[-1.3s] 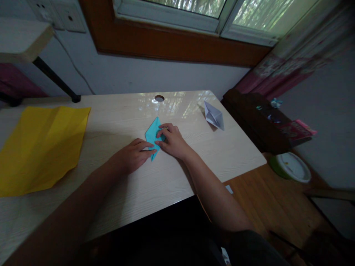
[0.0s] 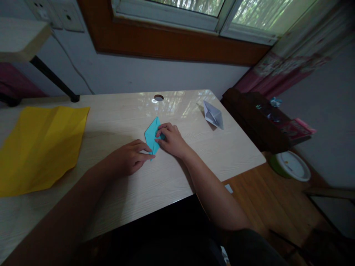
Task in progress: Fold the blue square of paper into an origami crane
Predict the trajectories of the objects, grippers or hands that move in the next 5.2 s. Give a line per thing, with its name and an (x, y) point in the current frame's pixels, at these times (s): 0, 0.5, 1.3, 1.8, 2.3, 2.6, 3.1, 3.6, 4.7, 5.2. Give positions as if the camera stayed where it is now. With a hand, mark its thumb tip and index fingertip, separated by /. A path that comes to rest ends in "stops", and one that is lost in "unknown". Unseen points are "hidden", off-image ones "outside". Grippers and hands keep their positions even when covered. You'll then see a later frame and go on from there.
left hand: (146, 159)/(156, 159) (143, 160)/(155, 161) (142, 157)/(154, 160) (143, 156)/(155, 157) (143, 157)/(155, 157) (144, 157)/(154, 157) (145, 157)/(154, 157) (148, 157)/(158, 150) stops

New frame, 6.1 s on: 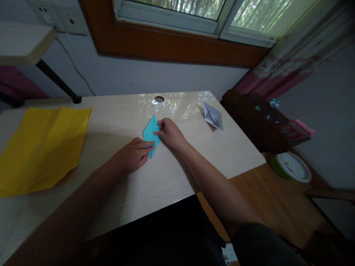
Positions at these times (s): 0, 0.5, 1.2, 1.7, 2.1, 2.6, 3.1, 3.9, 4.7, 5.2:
left hand: (149, 154)/(156, 149) (148, 154)/(157, 150) (149, 153)/(156, 146) (145, 152)/(155, 149) (145, 155)/(156, 152) (146, 155)/(155, 154) (145, 155)/(155, 154) (146, 157)/(155, 157) (148, 156)/(159, 154) (148, 157)/(158, 156)
right hand: (156, 132)/(159, 126) (157, 125)/(161, 121) (154, 136)/(160, 131) (154, 136)/(159, 133) (157, 144)/(154, 138) (157, 147)/(156, 146) stops

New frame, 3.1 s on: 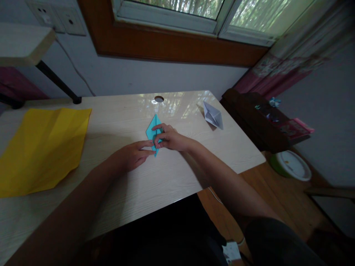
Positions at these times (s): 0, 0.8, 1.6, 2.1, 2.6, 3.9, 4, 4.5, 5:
blue origami paper: (155, 134) (155, 133) (155, 133) (155, 133) (155, 135) (150, 133) (150, 134) (145, 140) (145, 144)
left hand: (146, 155)/(156, 154) (146, 157)/(155, 157) (149, 156)/(159, 154) (149, 157)/(158, 155) (150, 157)/(159, 156) (148, 154)/(157, 150) (144, 149)/(153, 144) (138, 144)/(145, 140) (141, 149)/(144, 147)
right hand: (157, 147)/(155, 146) (156, 146)/(155, 145) (156, 146)/(155, 145) (156, 145)/(155, 144) (156, 134)/(154, 126) (155, 140)/(151, 132) (154, 141)/(151, 133) (153, 148)/(147, 140) (153, 149)/(148, 147)

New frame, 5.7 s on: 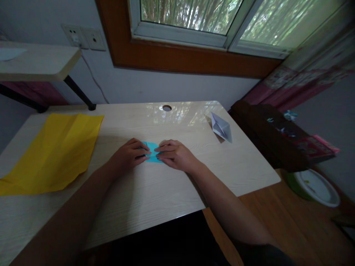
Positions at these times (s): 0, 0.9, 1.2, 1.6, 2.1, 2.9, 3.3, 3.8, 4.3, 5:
left hand: (148, 157)/(151, 156) (149, 153)/(148, 154) (149, 152)/(148, 153) (146, 149)/(146, 147) (148, 150)/(144, 151) (147, 152)/(148, 150) (147, 152)/(149, 151) (148, 152)/(150, 149) (148, 151)/(147, 153) (142, 151)/(147, 150)
right hand: (160, 160)/(157, 160) (156, 157)/(156, 157) (156, 156)/(157, 156) (158, 158)/(155, 160) (157, 157)/(153, 156) (161, 151)/(157, 149) (159, 152)/(155, 140) (155, 152)/(155, 148) (157, 150)/(155, 149) (161, 152)/(160, 151)

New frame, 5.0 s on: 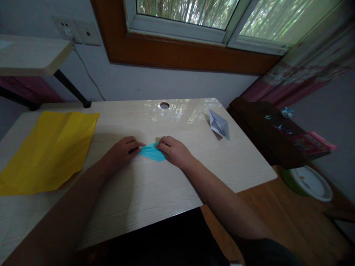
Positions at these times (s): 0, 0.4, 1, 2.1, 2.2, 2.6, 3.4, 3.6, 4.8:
left hand: (140, 149)/(144, 148) (139, 150)/(148, 150) (139, 150)/(147, 150) (147, 160)/(153, 156) (149, 161)/(154, 157) (153, 163)/(157, 158) (153, 163)/(160, 159) stops
right hand: (159, 150)/(157, 149) (161, 149)/(155, 148) (159, 152)/(153, 149) (162, 156)/(159, 152) (162, 155)/(159, 150) (162, 152)/(157, 149) (163, 149)/(159, 150) (162, 147)/(160, 147) (159, 146)/(159, 145)

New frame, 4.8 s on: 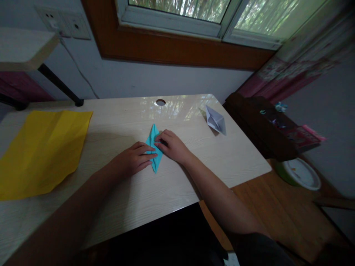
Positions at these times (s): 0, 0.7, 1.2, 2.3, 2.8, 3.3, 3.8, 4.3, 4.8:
left hand: (151, 162)/(158, 157) (150, 162)/(158, 158) (151, 162)/(158, 158) (150, 168)/(159, 165) (151, 169)/(154, 170) (151, 170)/(156, 171) (153, 169)/(160, 166) (151, 163)/(162, 161) (152, 166)/(162, 162)

